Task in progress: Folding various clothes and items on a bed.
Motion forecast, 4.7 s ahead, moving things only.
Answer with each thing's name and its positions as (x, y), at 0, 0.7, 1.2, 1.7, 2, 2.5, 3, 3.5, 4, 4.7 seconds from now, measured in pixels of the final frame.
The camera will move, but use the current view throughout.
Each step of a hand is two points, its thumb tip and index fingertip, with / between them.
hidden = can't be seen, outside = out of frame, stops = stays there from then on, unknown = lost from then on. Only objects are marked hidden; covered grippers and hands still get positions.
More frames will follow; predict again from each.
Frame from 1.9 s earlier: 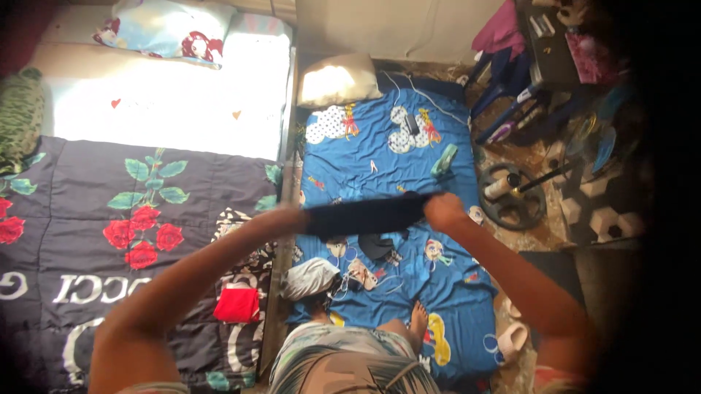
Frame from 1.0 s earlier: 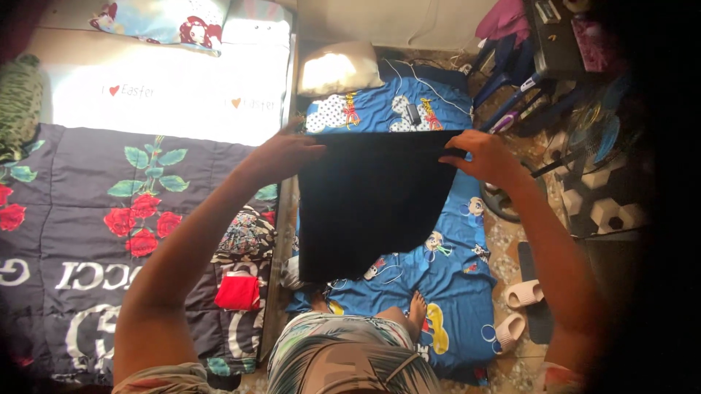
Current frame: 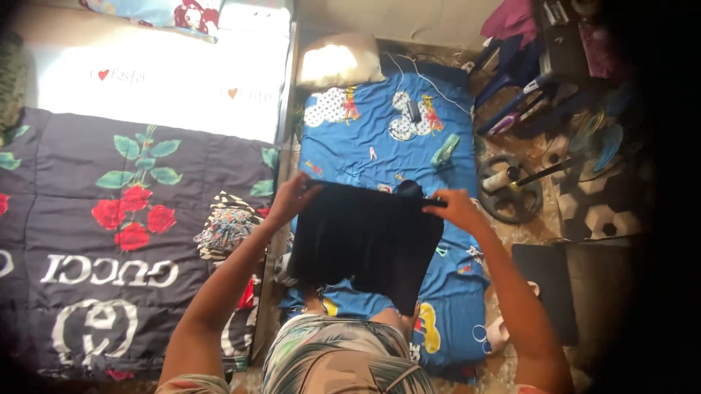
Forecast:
black shorts: (367, 241) (388, 207) (367, 187) (350, 204) (337, 242) (346, 203) (358, 209) (355, 219) (363, 234) (336, 226)
left hand: (320, 187)/(312, 181) (299, 193)/(306, 194) (368, 190)/(362, 181) (336, 187)/(341, 165) (328, 191)/(333, 183) (321, 205)/(315, 198) (350, 210)/(351, 183) (356, 232)/(332, 184) (353, 242)/(360, 244) (296, 243)/(312, 248)
right hand: (425, 211)/(433, 203) (477, 206)/(477, 191) (379, 195)/(368, 182) (379, 203)/(383, 181) (369, 214)/(369, 195) (372, 210)/(372, 189) (352, 217)/(353, 198) (348, 220)/(342, 208) (359, 193)/(360, 166) (324, 220)/(325, 215)

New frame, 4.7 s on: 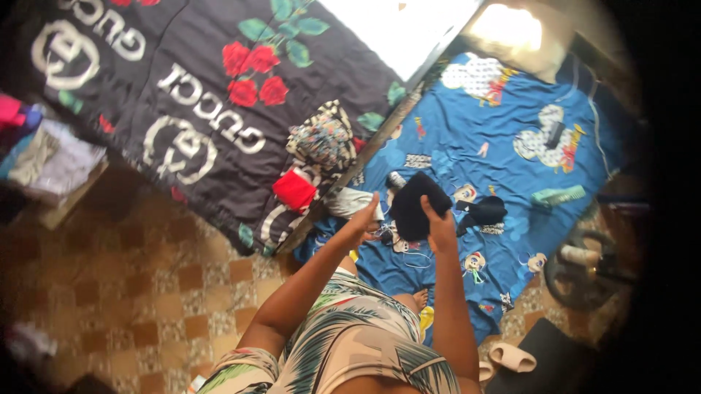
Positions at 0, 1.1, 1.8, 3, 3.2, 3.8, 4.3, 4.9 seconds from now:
black shorts: (418, 206) (334, 213) (297, 191) (286, 168) stops
black bra piece: (424, 220) (424, 220) (424, 220) (424, 220) (424, 220) (424, 220) (442, 193) (392, 198)
black bra piece: (484, 212) (484, 212) (484, 212) (484, 212) (484, 212) (484, 212) (501, 184) (425, 194)
left hand: (375, 196)/(380, 207) (333, 204)/(326, 196) (289, 187)/(287, 186) (391, 210)/(384, 201) (431, 204)/(434, 199) (443, 211)/(449, 207) (444, 193)/(442, 184) (385, 179)/(395, 189)
right hand: (421, 199)/(421, 192) (338, 196)/(344, 192) (305, 209)/(302, 195) (410, 237)/(420, 232) (437, 241)/(442, 238) (464, 215)/(466, 210) (473, 201)/(482, 203) (435, 211)/(427, 216)

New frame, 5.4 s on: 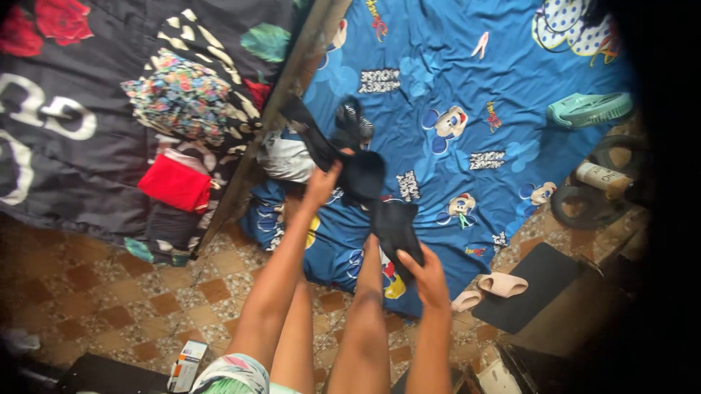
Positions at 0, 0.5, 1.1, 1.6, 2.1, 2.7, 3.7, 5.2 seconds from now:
black bra piece: (353, 170) (341, 193) (322, 174) (349, 182) (338, 195) (321, 205) (299, 307) (304, 323)
black bra piece: (395, 228) (386, 225) (344, 205) (352, 221) (349, 205) (340, 226) (330, 287) (337, 314)
left hand: (340, 161)/(348, 154) (330, 202)/(335, 187) (332, 188)/(333, 187) (350, 206)/(351, 189) (352, 232)/(342, 210) (310, 228)/(326, 211) (278, 330)/(284, 308) outside
right hand: (400, 255)/(400, 239) (353, 192)/(359, 164) (332, 199)/(347, 171) (363, 191)/(367, 186) (337, 208)/(350, 204) (342, 247)/(342, 233) (339, 327)/(342, 317) (325, 350)/(324, 339)

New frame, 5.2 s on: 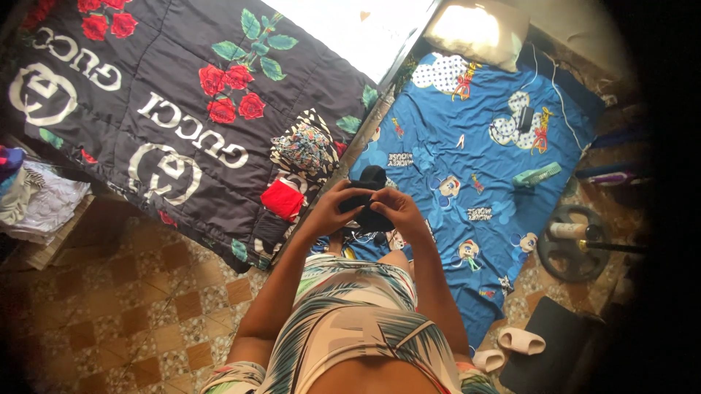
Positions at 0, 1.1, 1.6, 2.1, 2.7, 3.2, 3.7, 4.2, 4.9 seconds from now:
black bra piece: (364, 197) (373, 205) (368, 214) (363, 220) (362, 225) (358, 223) (359, 192) (350, 194) (345, 197)
black bra piece: (376, 213) (390, 217) (386, 222) (389, 234) (392, 238) (385, 237) (388, 218) (400, 206) (402, 204)
left hand: (362, 210)/(370, 190) (377, 204)/(377, 203) (373, 211)/(375, 208) (373, 206)/(374, 207) (376, 217)/(373, 220) (368, 225)/(364, 217) (363, 224)/(366, 188) (329, 189)/(331, 169) (325, 205)/(325, 172)
right hand: (375, 205)/(374, 201) (388, 204)/(386, 201) (386, 206)/(383, 203) (389, 222)/(386, 221) (391, 220)/(384, 221) (391, 233)/(390, 233) (386, 217)/(375, 207) (413, 204)/(424, 202) (409, 206)/(427, 188)

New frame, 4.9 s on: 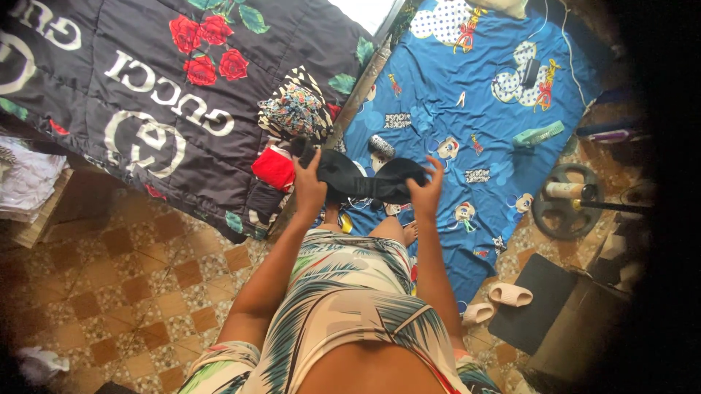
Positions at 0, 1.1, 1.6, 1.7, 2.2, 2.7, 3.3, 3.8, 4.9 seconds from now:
black bra piece: (340, 173) (349, 197) (334, 205) (324, 203) (283, 179) (314, 184) (279, 189) (243, 130) hidden
black bra piece: (400, 178) (367, 175) (344, 195) (332, 196) (365, 157) (323, 184) (285, 188) (247, 129) hidden
left hand: (319, 182)/(317, 147) (344, 177)/(346, 181) (333, 205)/(334, 196) (326, 206)/(326, 196) (269, 189)/(260, 180) (298, 205)/(290, 195) (292, 195)/(287, 190) (245, 139)/(250, 141) (381, 227)/(375, 223)
right hand: (407, 180)/(427, 161) (366, 182)/(395, 162) (352, 196)/(353, 184) (344, 190)/(344, 182) (376, 153)/(368, 151) (337, 170)/(334, 166) (288, 167)/(293, 158) (349, 191)/(352, 190) (393, 228)/(405, 217)

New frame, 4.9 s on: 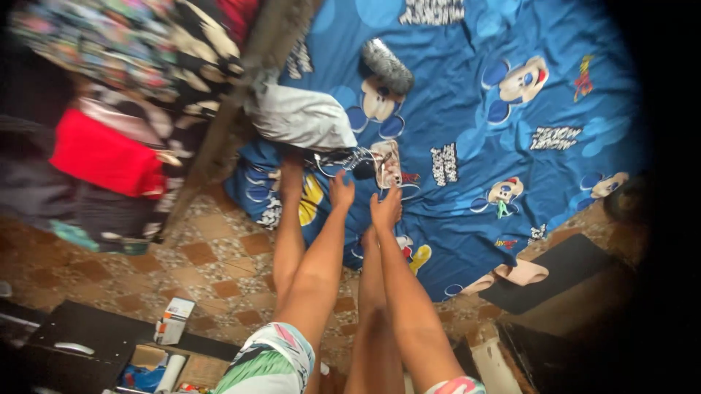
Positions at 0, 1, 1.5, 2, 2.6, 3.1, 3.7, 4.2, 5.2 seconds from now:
phone in floral case: (386, 164) (385, 147) (437, 212) (437, 196) (245, 232) (105, 193) (84, 186) (30, 205) (8, 164)
black charger with white cable: (363, 170) (357, 137) (363, 167) (319, 248) (23, 387) outside (43, 252) (28, 226) (2, 181)
left hand: (352, 178)/(343, 169) (370, 136)/(343, 121) (373, 180)/(371, 166) (324, 241)/(319, 234) (33, 375)/(1, 370) outside (7, 260)/outside outside (299, 211)/(298, 194)
right hand: (372, 194)/(392, 180) (381, 162)/(386, 160) (433, 217)/(433, 214) (427, 217)/(433, 205) (210, 332)/(208, 296) (61, 254)/(68, 246) outside outside (359, 123)/(368, 99)

